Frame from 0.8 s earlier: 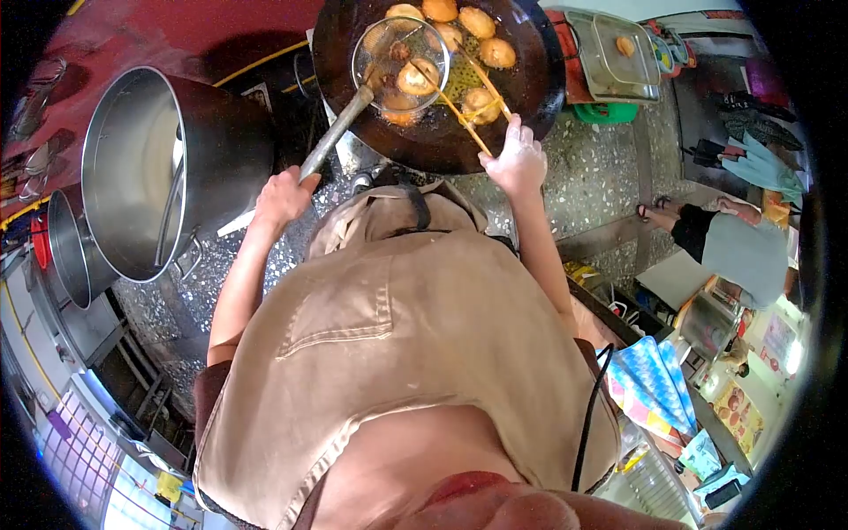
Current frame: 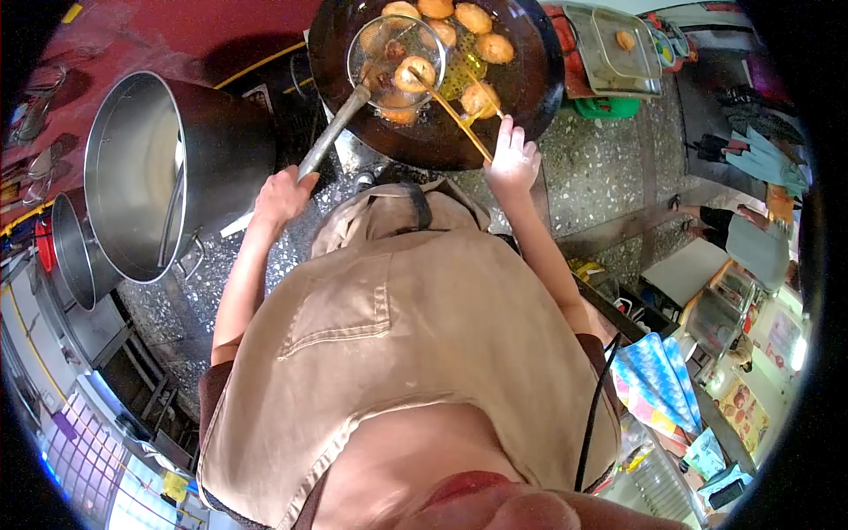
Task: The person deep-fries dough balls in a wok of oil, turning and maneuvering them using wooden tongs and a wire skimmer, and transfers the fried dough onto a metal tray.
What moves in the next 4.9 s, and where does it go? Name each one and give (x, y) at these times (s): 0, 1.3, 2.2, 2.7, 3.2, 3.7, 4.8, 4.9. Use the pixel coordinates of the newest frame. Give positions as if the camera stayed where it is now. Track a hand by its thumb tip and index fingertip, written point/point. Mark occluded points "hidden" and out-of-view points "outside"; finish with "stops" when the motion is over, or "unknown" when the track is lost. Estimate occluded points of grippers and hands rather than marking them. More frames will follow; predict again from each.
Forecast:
wooden tongs: (469, 118) (474, 121) (489, 125) (478, 121) (485, 115) (484, 107) (477, 101) (471, 109)
right hand: (494, 160)/(512, 119) (512, 150)/(512, 115) (514, 172)/(533, 124) (504, 164)/(521, 119) (503, 166)/(527, 126) (507, 150)/(523, 106) (498, 141)/(516, 104) (474, 147)/(494, 120)

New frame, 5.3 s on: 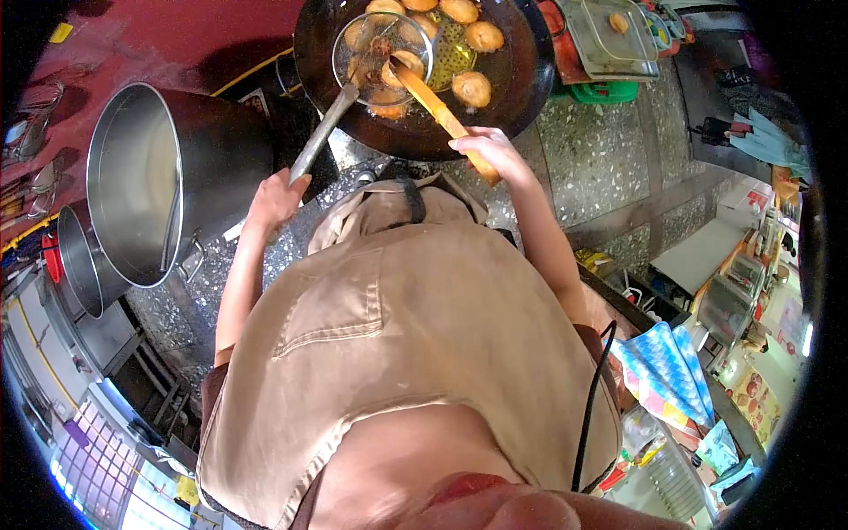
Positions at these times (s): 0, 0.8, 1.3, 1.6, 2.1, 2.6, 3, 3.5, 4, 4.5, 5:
wooden tongs: (444, 117) (511, 109) (507, 161) (512, 147) (500, 119) (465, 113) (453, 109) (443, 104) (489, 114) (488, 126) (487, 129)
golden fried dough ball: (400, 70) (402, 69) (404, 69) (403, 70) (403, 69) (401, 70) (397, 66) (388, 65) (438, 77) (443, 108) (438, 110)
golden fried dough ball: (470, 89) (470, 89) (470, 89) (470, 89) (458, 65) (453, 48) stops
right hand: (455, 144)/(455, 140) (517, 140)/(512, 138) (510, 196)/(536, 191) (529, 183)/(544, 171) (513, 166)/(536, 149) (474, 144)/(481, 134) (464, 140)/(470, 128) (450, 133)/(456, 124) (509, 156)/(523, 128) (532, 145)/(526, 111) (508, 167)/(521, 134)

